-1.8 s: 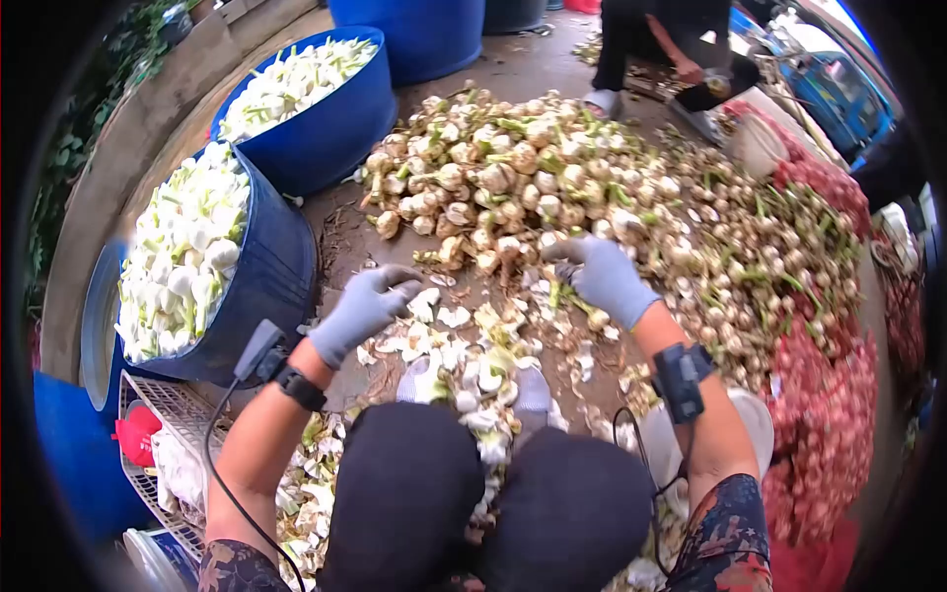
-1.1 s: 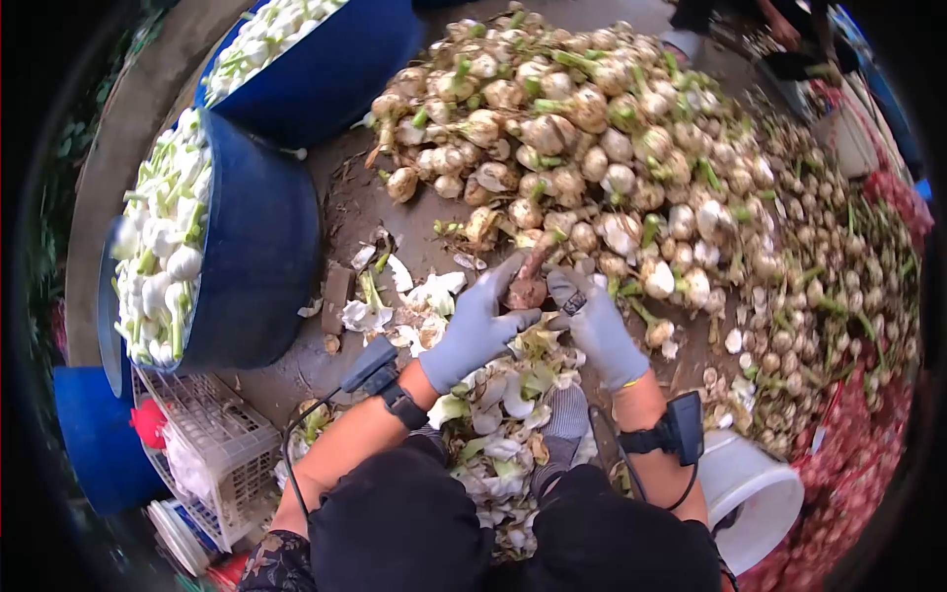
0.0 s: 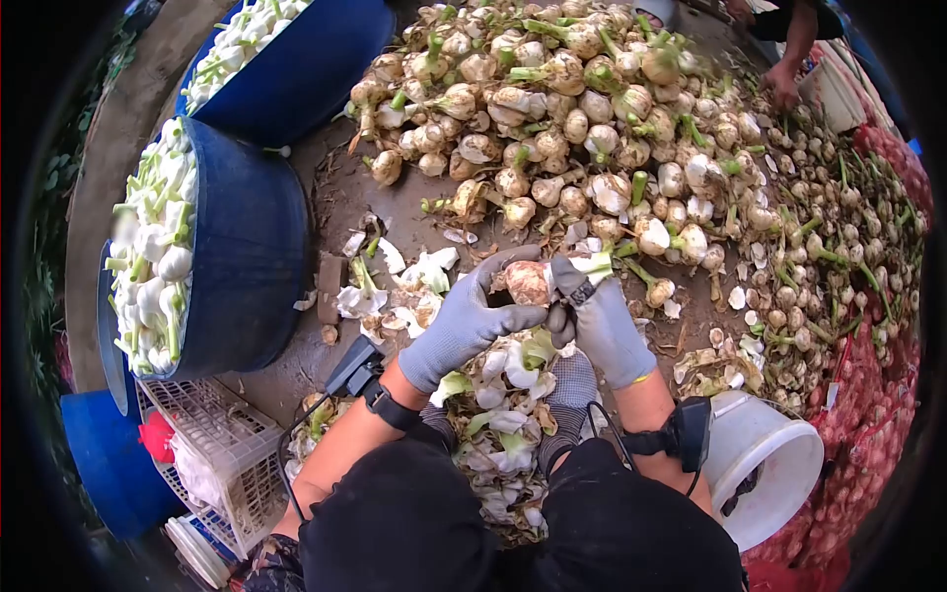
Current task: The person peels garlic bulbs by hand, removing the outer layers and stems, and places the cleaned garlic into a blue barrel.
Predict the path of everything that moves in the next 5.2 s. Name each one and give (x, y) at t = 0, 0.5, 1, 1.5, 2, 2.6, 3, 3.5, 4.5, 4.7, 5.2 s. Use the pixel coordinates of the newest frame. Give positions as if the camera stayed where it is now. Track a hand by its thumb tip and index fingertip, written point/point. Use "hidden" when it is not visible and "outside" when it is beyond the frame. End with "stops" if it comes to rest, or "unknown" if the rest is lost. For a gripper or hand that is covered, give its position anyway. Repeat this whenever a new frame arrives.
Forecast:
reddish garlic bulb: (527, 283) (508, 273) (501, 285) (460, 275) (219, 14) hidden hidden hidden hidden hidden hidden
garlic bulb with green stem: (518, 212) (518, 212) (518, 212) (518, 212) (518, 212) (506, 262) (508, 268) (510, 270) (254, 73) outside hidden
garlic bulb with green stem: (512, 182) (512, 182) (512, 182) (512, 182) (512, 182) (512, 182) (512, 182) (512, 182) (512, 182) (507, 189) (484, 251)
left hand: (542, 313)/(532, 249) (480, 261)/(510, 254) (484, 252)/(482, 223) (424, 239)/(459, 232) (193, 85)/(240, 51) (525, 287)/(511, 232) (524, 290)/(514, 240) (534, 298)/(537, 289) (232, 94)/(260, 71) (269, 58)/(313, 43) (504, 272)/(494, 221)
right hand: (560, 266)/(540, 277) (543, 285)/(535, 283) (516, 310)/(509, 279) (574, 320)/(578, 311) (507, 310)/(491, 282) (532, 247)/(530, 269) (537, 264)/(529, 288) (542, 289)/(534, 274) (518, 365)/(503, 340) (502, 204)/(497, 188) (505, 226)/(502, 249)

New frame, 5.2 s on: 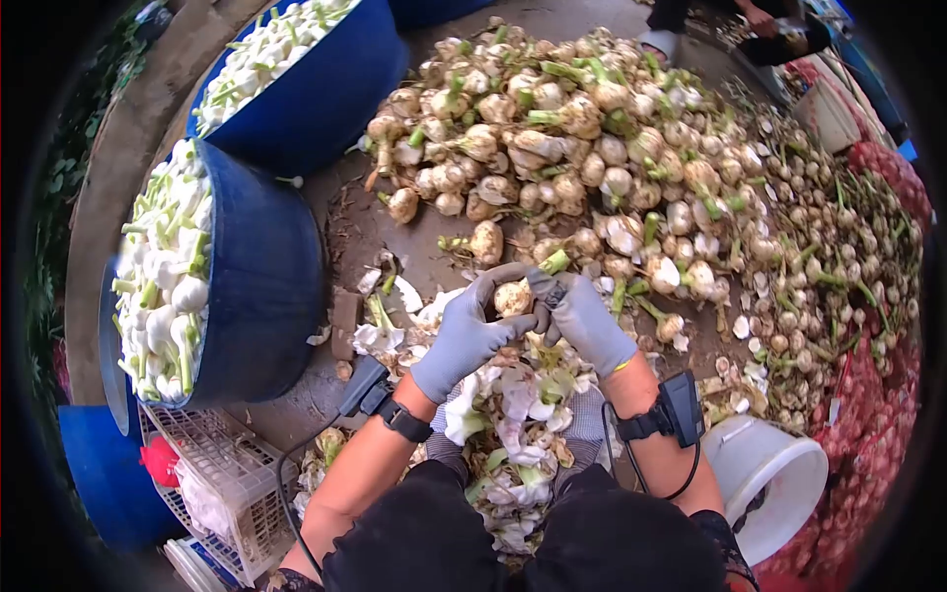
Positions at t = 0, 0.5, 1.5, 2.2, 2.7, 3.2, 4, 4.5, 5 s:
garlic bulb with green stem: (513, 297) (553, 311) (536, 321) (295, 66) hidden hidden hidden hidden hidden
garlic bulb with brownish stem: (547, 249) (547, 249) (547, 249) (547, 249) (518, 279) (547, 301) (551, 313) (530, 313) (517, 320)
left hand: (532, 318)/(521, 268) (558, 332)/(555, 277) (545, 312)/(541, 294) (273, 91)/(321, 73) (534, 304)/(530, 258) (556, 324)/(554, 282) (555, 337)/(533, 281) (543, 331)/(531, 292) (498, 295)/(520, 289)
right hand: (532, 273)/(527, 294) (576, 300)/(560, 303) (553, 339)/(551, 337) (566, 294)/(554, 254) (560, 273)/(546, 273) (566, 298)/(550, 310) (564, 317)/(560, 307) (564, 323)/(563, 306) (574, 323)/(565, 302)

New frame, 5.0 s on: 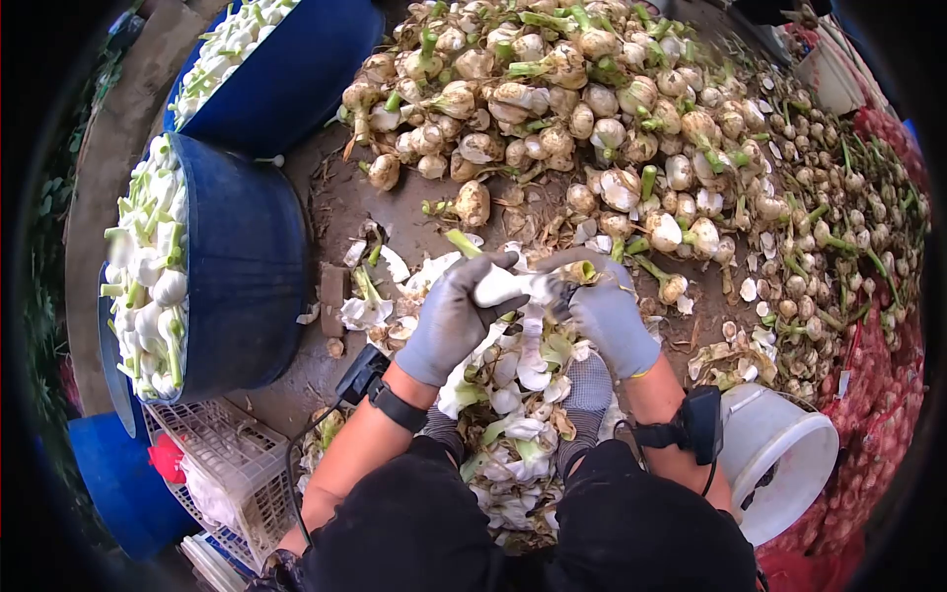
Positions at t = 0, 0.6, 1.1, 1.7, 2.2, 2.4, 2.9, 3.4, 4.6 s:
large garlic bulb with green stem: (472, 203) (474, 238) (476, 273) (514, 267) (521, 261) (510, 284) (504, 279) (512, 295) (58, 266)
left hand: (478, 259)/(504, 251) (293, 161)/(321, 148) (487, 296)/(463, 238) (487, 256)/(511, 225) (491, 254)/(509, 239) (516, 262)/(519, 248) (482, 260)/(498, 246) (476, 273)/(515, 255) (212, 258)/(268, 163)
right hand: (566, 286)/(556, 264) (438, 214)/(438, 206) (489, 256)/(489, 271) (560, 283)/(551, 269) (558, 315)/(540, 299) (562, 308)/(552, 292) (532, 291)/(533, 269) (584, 273)/(580, 254) (656, 258)/(651, 217)

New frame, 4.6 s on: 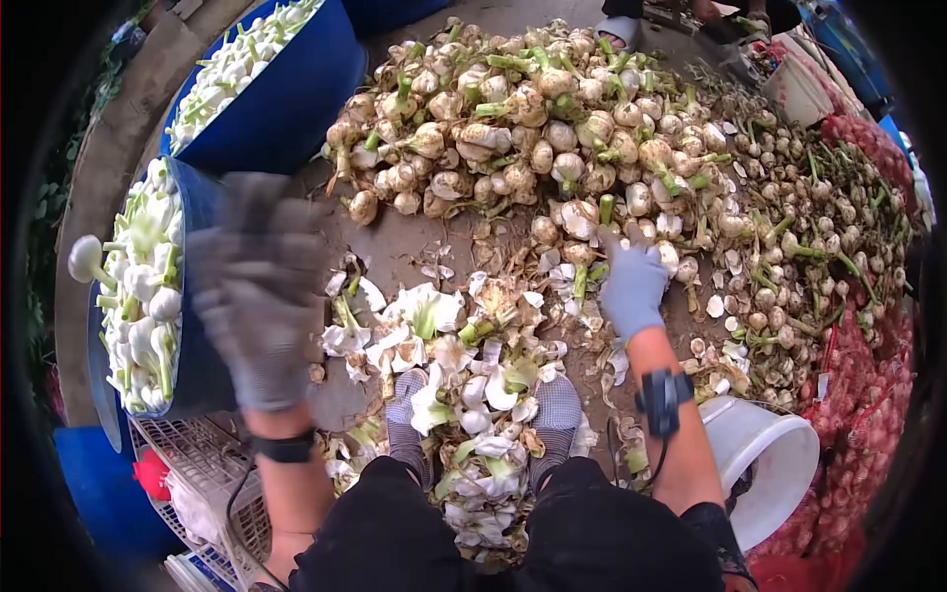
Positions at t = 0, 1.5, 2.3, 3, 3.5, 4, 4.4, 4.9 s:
whitish garlic bulb with green stem: hidden (501, 311) (487, 333) (538, 286) (512, 324) (518, 334) (400, 253) (393, 302)
plump garlic bulb with green stem: (579, 219) (579, 219) (579, 219) (579, 219) (579, 219) (579, 219) (579, 219) (568, 238)
left hand: (217, 271)/(265, 198) (483, 311)/(506, 284) (502, 318)/(493, 299) (466, 297)/(466, 279) (485, 310)/(503, 288) (494, 318)/(502, 306) (368, 260)/(388, 244) (348, 293)/(358, 291)
right hand: (615, 280)/(609, 243) (539, 321)/(549, 331) (514, 349)/(501, 343) (541, 344)/(533, 326) (551, 326)/(536, 301) (594, 291)/(601, 278) (517, 425)/(502, 398) (574, 236)/(573, 200)

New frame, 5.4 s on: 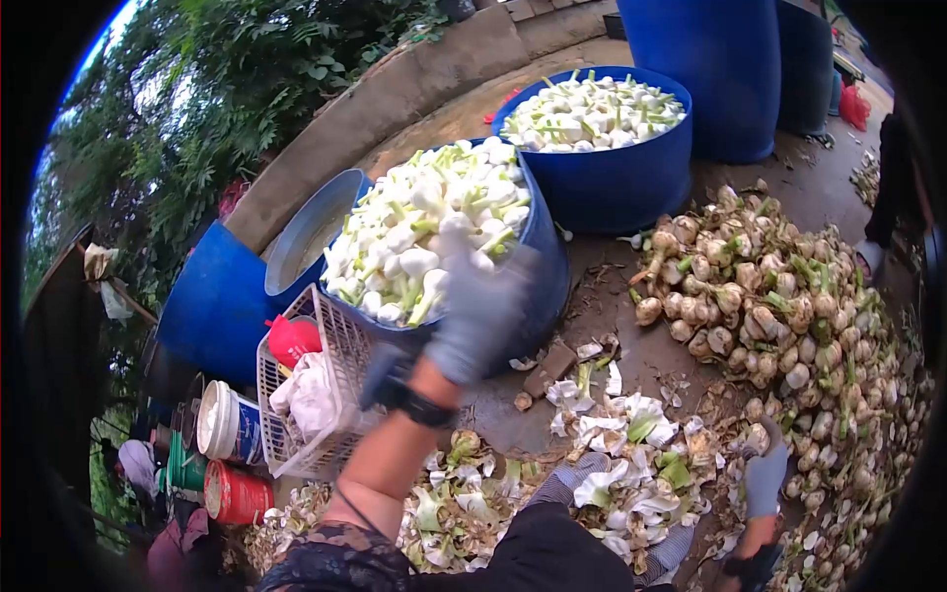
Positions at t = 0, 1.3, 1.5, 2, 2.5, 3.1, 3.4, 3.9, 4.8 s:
plump garlic bulb with green stem: (756, 438) (707, 436) (694, 449) (681, 427) (520, 241) hidden hidden hidden hidden
garlic bulb with long green stem: (782, 449) (782, 449) (782, 449) (782, 449) (782, 449) (737, 452) (737, 456) (731, 454) (725, 456)
left hand: (535, 266)/(520, 234) (714, 452)/(712, 422) (707, 416)/(707, 411) (688, 415)/(697, 404) (506, 261)/(551, 241) (722, 479)/(739, 441) (718, 485)/(735, 446) (721, 448)/(726, 447) (714, 436)/(721, 431)
right hand: (753, 451)/(761, 420) (714, 461)/(714, 452) (695, 477)/(691, 468) (696, 517)/(695, 511) (715, 506)/(712, 495) (753, 478)/(757, 461) (729, 472)/(723, 467) (727, 470)/(721, 466) (732, 480)/(740, 471)

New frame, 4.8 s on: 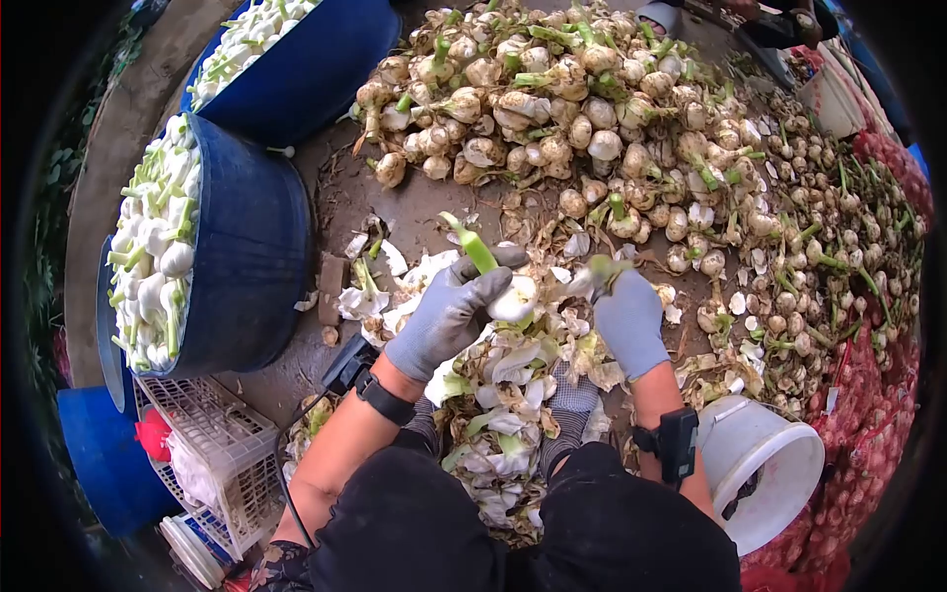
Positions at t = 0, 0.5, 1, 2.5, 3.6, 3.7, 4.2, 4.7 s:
garlic bulb with long green stem: (511, 296) (516, 297) (487, 275) hidden hidden hidden hidden hidden
small garlic bulb with green stem: (661, 298) (661, 298) (661, 298) (548, 312) (513, 301) (514, 293) (492, 291) (487, 290)
left hand: (502, 268)/(517, 253) (534, 298)/(539, 279) (455, 243)/(492, 250) (553, 339)/(563, 275) (498, 264)/(503, 263) (519, 274)/(519, 256) (505, 278)/(516, 277) (462, 246)/(496, 254)
right hand: (584, 295)/(588, 279) (559, 299)/(559, 282) (552, 301)/(553, 288) (569, 295)/(556, 309) (536, 325)/(524, 311) (534, 330)/(522, 317) (580, 325)/(591, 300) (530, 302)/(520, 282)

